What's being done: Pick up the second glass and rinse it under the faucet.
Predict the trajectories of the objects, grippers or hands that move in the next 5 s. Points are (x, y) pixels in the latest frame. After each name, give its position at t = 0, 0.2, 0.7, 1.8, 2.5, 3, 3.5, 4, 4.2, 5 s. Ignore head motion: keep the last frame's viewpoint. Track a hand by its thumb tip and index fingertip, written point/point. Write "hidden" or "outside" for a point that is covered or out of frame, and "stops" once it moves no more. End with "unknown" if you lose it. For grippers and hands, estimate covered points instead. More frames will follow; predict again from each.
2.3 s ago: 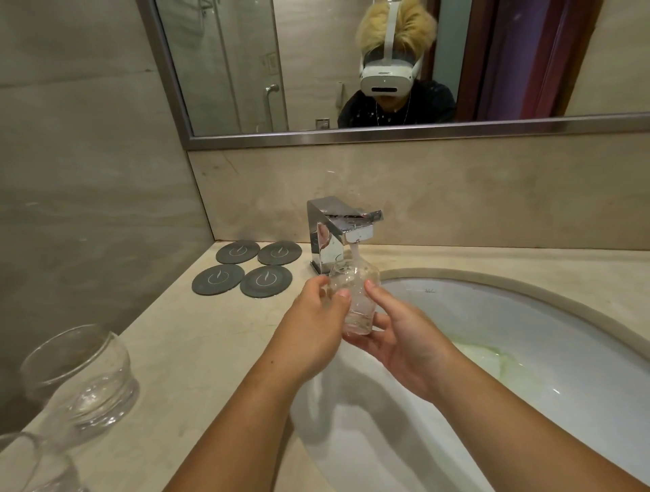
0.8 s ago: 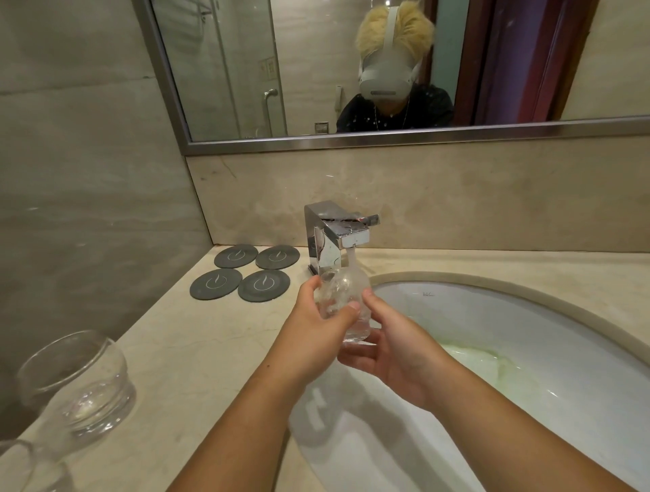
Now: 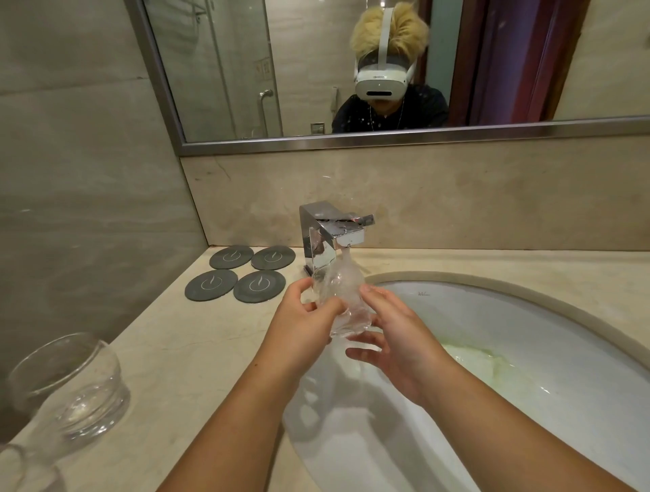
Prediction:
small clear glass: (345, 299) (345, 300) (344, 295) (342, 295) (339, 293) (333, 291) (347, 286) (336, 289) stops
left hand: (348, 304)/(323, 279) (350, 304)/(322, 278) (358, 305)/(329, 272) (349, 293)/(342, 288) (349, 287)/(341, 293) (344, 282)/(325, 284) (343, 289)/(345, 298) (342, 281)/(357, 290) (341, 284)/(351, 288) (348, 283)/(340, 296)
right hand: (357, 288)/(347, 295) (354, 288)/(330, 311) (357, 285)/(338, 304) (357, 281)/(337, 304) (357, 288)/(355, 286) (348, 289)/(340, 293) (352, 291)/(352, 294) (334, 309)/(351, 278) (332, 313)/(355, 276) (336, 303)/(349, 292)

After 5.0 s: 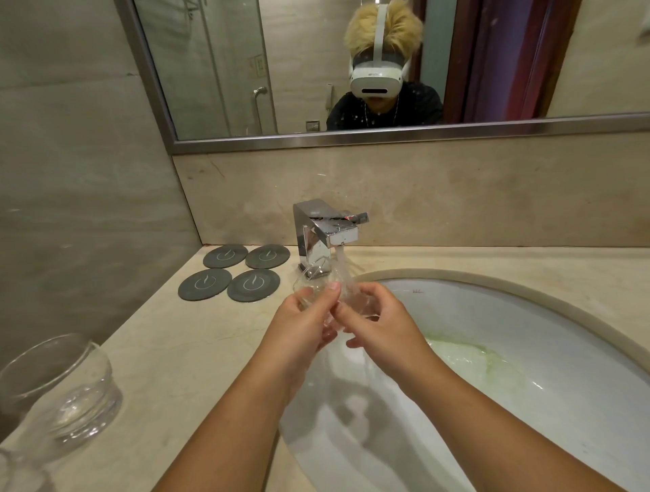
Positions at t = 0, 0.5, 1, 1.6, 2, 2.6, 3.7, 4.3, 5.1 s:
small clear glass: (331, 292) (337, 301) (348, 303) (349, 321) (354, 308) (360, 299) (341, 327) (339, 325) (334, 305)
left hand: (342, 281)/(335, 294) (353, 321)/(330, 285) (359, 304)/(325, 278) (344, 302)/(317, 280) (354, 305)/(325, 293) (369, 317)/(345, 292) (319, 297)/(334, 306) (345, 306)/(340, 314) (338, 286)/(320, 284)
right hand: (330, 302)/(342, 290) (323, 338)/(341, 291) (332, 330)/(350, 294) (337, 347)/(355, 302) (346, 337)/(363, 298) (349, 324)/(368, 274) (330, 344)/(323, 315) (343, 334)/(320, 315) (320, 319)/(322, 298)

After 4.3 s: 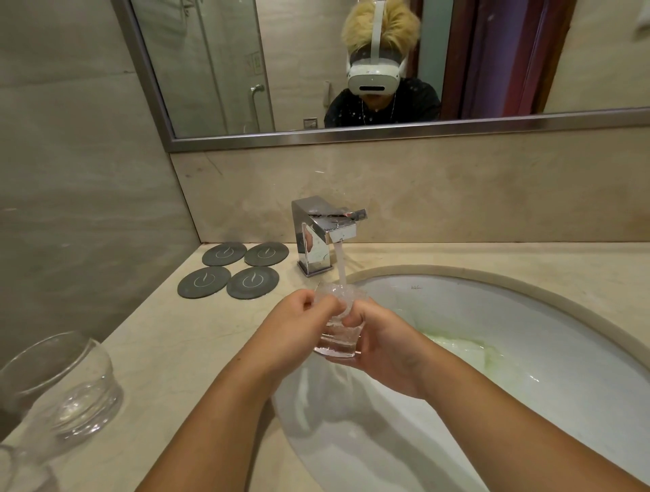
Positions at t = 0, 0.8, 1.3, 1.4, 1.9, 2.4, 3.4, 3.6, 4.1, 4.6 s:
small clear glass: (338, 321) (333, 301) (335, 303) (337, 310) (333, 302) (333, 301) stops
left hand: (344, 302)/(339, 310) (336, 282)/(319, 281) (334, 282)/(343, 309) (336, 287)/(339, 309) (358, 309)/(325, 281) (353, 324)/(321, 271) (352, 318)/(310, 254) (359, 317)/(314, 256) (342, 310)/(335, 281) (351, 320)/(320, 262)
right hand: (342, 330)/(320, 311) (319, 314)/(321, 295) (336, 317)/(319, 295) (346, 321)/(322, 301) (357, 318)/(326, 295) (320, 302)/(327, 298) (327, 292)/(328, 293) (332, 292)/(329, 292) (350, 294)/(323, 290) (328, 297)/(323, 290)

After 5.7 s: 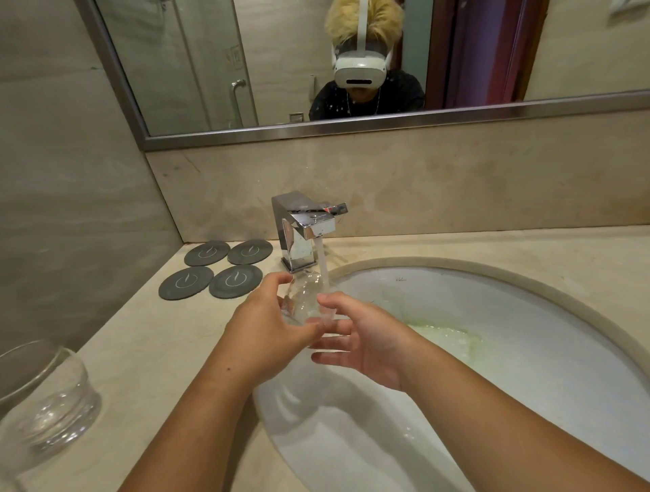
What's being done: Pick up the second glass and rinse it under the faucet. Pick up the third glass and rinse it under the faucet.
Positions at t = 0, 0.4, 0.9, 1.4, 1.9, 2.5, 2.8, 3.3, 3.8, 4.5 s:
small clear glass: (309, 297) (314, 296) (320, 293) (325, 305) (353, 341) (422, 336) (438, 349) (428, 353) (431, 351) (434, 347)
left hand: (327, 319)/(296, 273) (330, 320)/(302, 275) (332, 322)/(308, 279) (331, 303)/(305, 270) (304, 298)/(304, 284) (343, 308)/(346, 315) (344, 312)/(348, 318) (350, 321)/(354, 321) (332, 332)/(328, 316) outside
right hand: (312, 300)/(309, 313) (320, 319)/(315, 290) (321, 317)/(321, 270) (320, 283)/(331, 304) (319, 317)/(351, 341) (394, 335)/(420, 329) (415, 362)/(446, 338) (412, 371)/(444, 338) (334, 368)/(352, 304) outside

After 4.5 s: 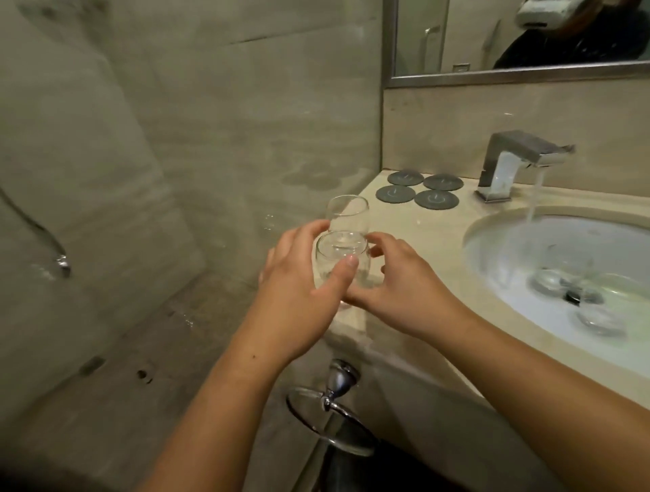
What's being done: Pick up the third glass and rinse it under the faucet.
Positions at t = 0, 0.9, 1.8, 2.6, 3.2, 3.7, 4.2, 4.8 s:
rounded clear glass tumbler: (341, 264) (513, 233) (518, 221) (515, 212) (505, 210) (512, 209) (506, 205) (513, 209)
left hand: (350, 253)/(333, 220) (520, 200)/(500, 190) (534, 233)/(515, 196) (533, 215)/(510, 187) (517, 208)/(499, 192) (524, 205)/(510, 187) (515, 204)/(509, 184) (518, 199)/(511, 184)
right hand: (333, 289)/(358, 237) (519, 208)/(538, 211) (539, 205)/(526, 221) (541, 195)/(517, 209) (532, 203)/(515, 217) (535, 199)/(507, 215) (547, 195)/(518, 213) (539, 199)/(515, 208)

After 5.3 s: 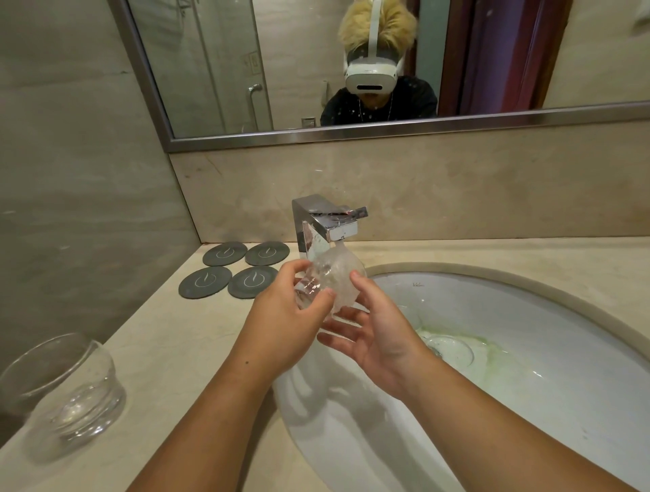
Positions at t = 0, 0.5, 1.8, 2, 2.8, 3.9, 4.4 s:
left hand: (326, 288)/(315, 262) (343, 307)/(323, 260) (323, 284)/(308, 262) (323, 279)/(307, 260) (315, 275)/(305, 263) (314, 273)/(305, 260) (310, 283)/(319, 282)

